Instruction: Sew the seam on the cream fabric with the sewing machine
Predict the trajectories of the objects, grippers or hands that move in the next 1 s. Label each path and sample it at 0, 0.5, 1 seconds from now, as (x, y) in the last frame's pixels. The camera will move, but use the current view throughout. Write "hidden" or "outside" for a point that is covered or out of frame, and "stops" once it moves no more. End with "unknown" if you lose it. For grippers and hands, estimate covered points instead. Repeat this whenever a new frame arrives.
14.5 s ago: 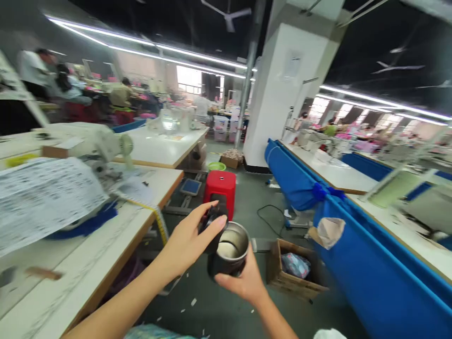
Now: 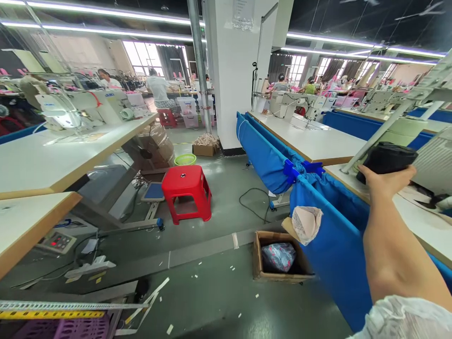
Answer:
black steel travel mug: (385, 163) (307, 188) (193, 225)
black round mug lid: (396, 150) (318, 174) (201, 209)

